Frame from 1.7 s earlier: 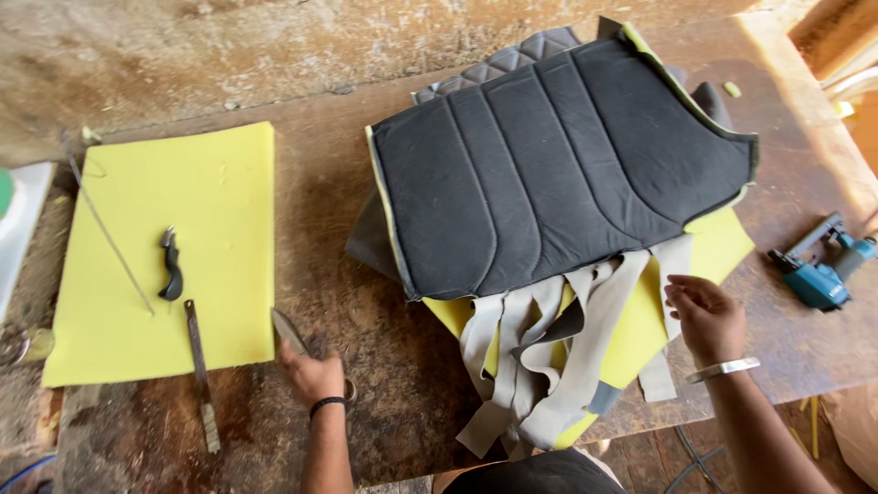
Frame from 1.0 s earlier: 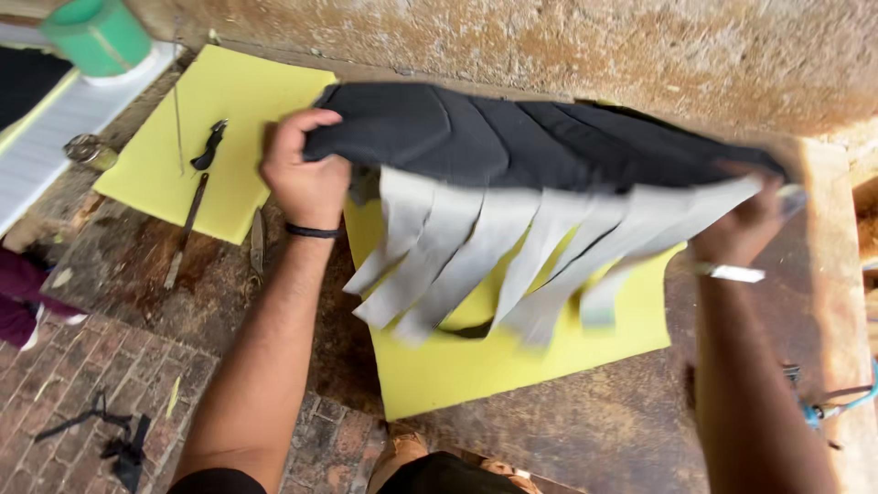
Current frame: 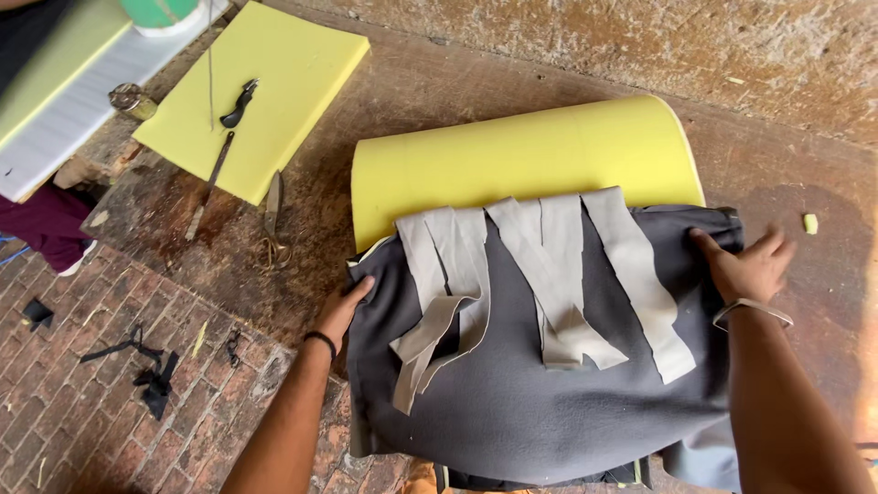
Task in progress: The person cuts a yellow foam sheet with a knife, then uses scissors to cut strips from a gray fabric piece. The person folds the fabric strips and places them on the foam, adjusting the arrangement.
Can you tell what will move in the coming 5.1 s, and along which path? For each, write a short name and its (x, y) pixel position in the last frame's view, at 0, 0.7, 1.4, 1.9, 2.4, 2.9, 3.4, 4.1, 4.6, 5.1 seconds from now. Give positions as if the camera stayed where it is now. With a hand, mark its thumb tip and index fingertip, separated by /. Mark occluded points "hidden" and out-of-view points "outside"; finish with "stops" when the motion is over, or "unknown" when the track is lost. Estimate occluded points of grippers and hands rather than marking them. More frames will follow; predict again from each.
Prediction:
gray padded seat cover with fabric strips: (542, 343) (487, 330) (503, 258) (503, 258) (503, 258) (527, 354) (491, 324) (528, 345) (484, 340) (491, 339)
left hand: (370, 276)/(368, 278) (339, 215)/(328, 216) (536, 287)/(550, 261) (625, 381)/(650, 372) (466, 271)/(475, 250) (392, 226)/(391, 211) (373, 222)/(374, 218) (380, 217)/(368, 209) (348, 201)/(338, 201) (355, 207)/(345, 184)
right hand: (690, 238)/(749, 225) (658, 310)/(711, 326) (549, 395)/(568, 386) (609, 463)/(620, 456) (598, 352)/(603, 340) (483, 221)/(493, 187) (439, 248)/(461, 237) (678, 266)/(715, 252) (673, 282)/(692, 289) (666, 274)/(691, 262)

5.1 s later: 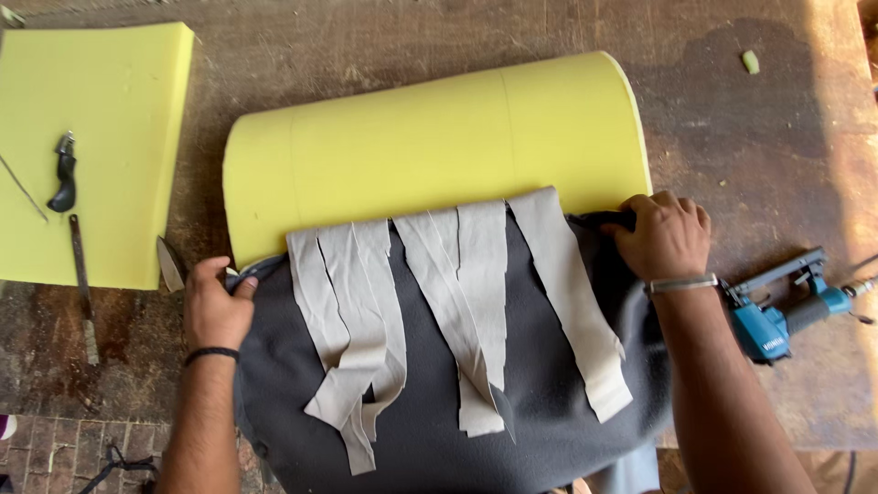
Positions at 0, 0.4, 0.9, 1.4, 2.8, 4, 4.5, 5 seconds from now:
gray padded seat cover with fabric strips: (453, 350) (453, 346) (465, 345) (466, 352) (460, 350) (474, 346) (478, 348) (471, 358)
left hand: (252, 280)/(228, 259) (519, 234)/(513, 199) (511, 230)/(520, 236) (510, 229)/(519, 211) (278, 272)/(266, 268) (329, 291)/(338, 252) (326, 305)/(338, 270) (306, 270)/(323, 257)
right hand: (600, 227)/(621, 205) (561, 235)/(580, 216) (581, 244)/(586, 225) (556, 225)/(575, 204) (326, 267)/(330, 251) (367, 281)/(356, 252) (358, 286)/(364, 257) (431, 275)/(426, 257)

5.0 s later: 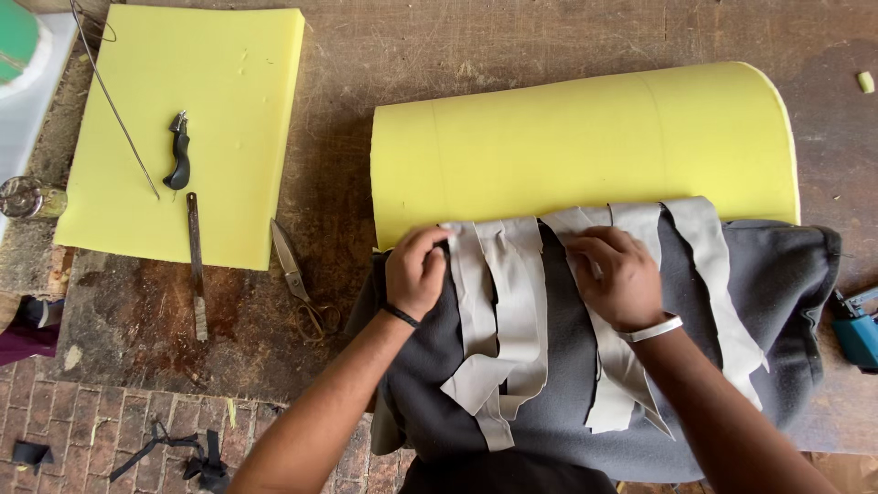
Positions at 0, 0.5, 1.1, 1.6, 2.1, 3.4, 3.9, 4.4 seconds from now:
gray padded seat cover with fabric strips: (597, 343) (604, 344) (599, 340) (601, 343) (587, 324) (589, 264) (585, 255) (595, 256)
left hand: (444, 252)/(461, 240) (544, 266)/(549, 234) (543, 278)/(545, 246) (552, 280)/(557, 244) (454, 316)/(433, 286) (470, 295)/(459, 275) (471, 371)/(458, 380) (413, 154)/(365, 127)
right hand: (575, 258)/(568, 241) (608, 248)/(601, 233) (583, 271)/(580, 238) (648, 272)/(637, 245) (741, 330)/(776, 321) (710, 263)/(711, 258) (676, 318)/(679, 321) (777, 126)/(839, 92)

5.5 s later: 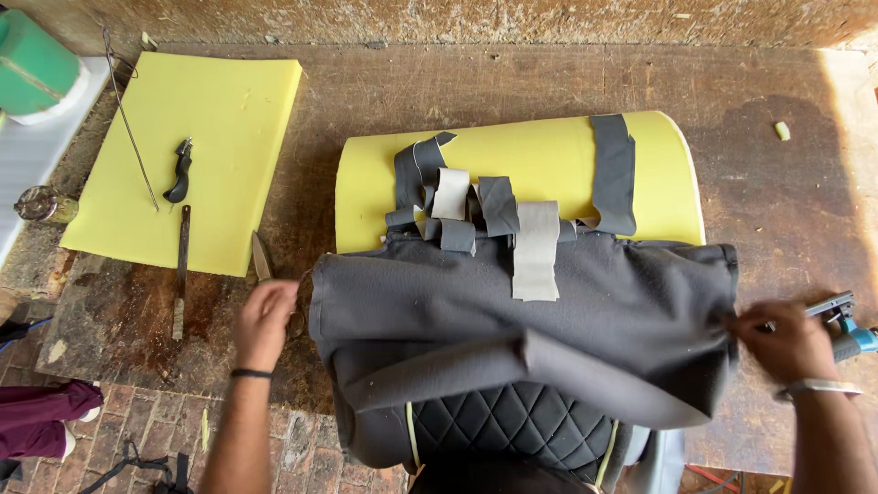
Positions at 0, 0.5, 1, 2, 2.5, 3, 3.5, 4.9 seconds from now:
gray padded seat cover with fabric strips: (521, 316) (528, 331) (521, 334) (516, 336) (521, 340) (525, 345) (537, 338) (540, 337)
left hand: (295, 291)/(301, 290) (495, 362)/(495, 356) (584, 270)/(584, 239) (567, 276)/(573, 259) (517, 275)/(516, 238) (506, 281)/(514, 259) (395, 254)/(383, 246) (377, 262)/(355, 245)
right hand: (719, 323)/(736, 326) (599, 242)/(628, 227) (602, 247)/(613, 234) (580, 270)/(585, 249) (546, 282)/(546, 244) (545, 267)/(543, 257) (396, 311)/(392, 288) (456, 311)/(458, 264)

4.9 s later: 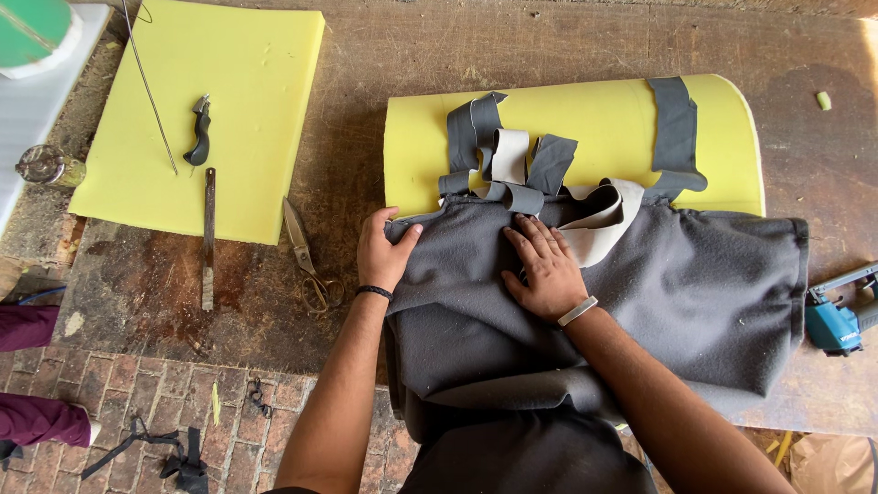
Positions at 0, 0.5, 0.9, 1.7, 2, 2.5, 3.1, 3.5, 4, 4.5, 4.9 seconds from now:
gray padded seat cover with fabric strips: (583, 302) (584, 297) (582, 300) (586, 276) (590, 310) (589, 255) (566, 232) (569, 267) (575, 98) (579, 79) (565, 63)
left hand: (418, 227)/(394, 210) (421, 221)/(396, 204) (387, 272)/(388, 267) (465, 381)/(434, 373) (468, 396)/(457, 392) (396, 88)/(427, 83) (456, 200)/(444, 155) (385, 377)/(377, 365) (483, 174)/(468, 106) (432, 111)/(448, 76) (436, 115)/(372, 105)
right hand: (505, 275)/(508, 227) (510, 277)/(513, 233) (523, 298)/(524, 255) (669, 363)/(667, 359) (720, 300)/(700, 292) outside (699, 322)/(711, 323) (739, 327)/(724, 328) (711, 104)/(713, 85) (668, 132)/(689, 126) (640, 102)/(641, 91)

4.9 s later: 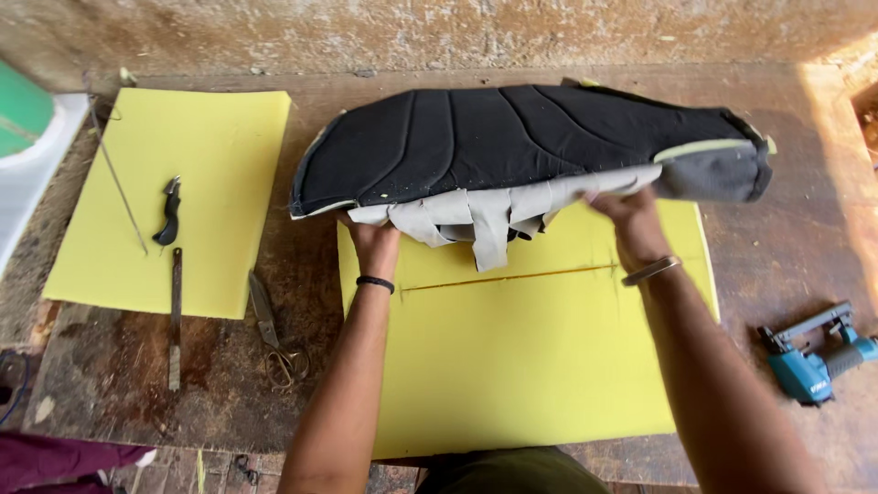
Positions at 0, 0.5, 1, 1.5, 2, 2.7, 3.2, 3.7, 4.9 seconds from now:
gray padded seat cover with fabric strips: (521, 151) (514, 179) (517, 199) (533, 186) (514, 169) (518, 191) (514, 191) (516, 190) (526, 191)
left hand: (404, 199)/(345, 191) (404, 245)/(432, 233) (453, 329)/(467, 319) (355, 234)/(344, 234) (343, 187)/(343, 185) (366, 249)/(349, 244) (365, 250)/(354, 249) (360, 254)/(352, 247) (363, 279)/(375, 253)
right hand: (593, 188)/(596, 174) (566, 230)/(554, 246) (541, 329)/(536, 339) (689, 169)/(615, 214) (645, 158)/(645, 167) (630, 246)/(633, 252) (620, 241)/(618, 255) (630, 237)/(625, 248) (606, 263)/(610, 269)

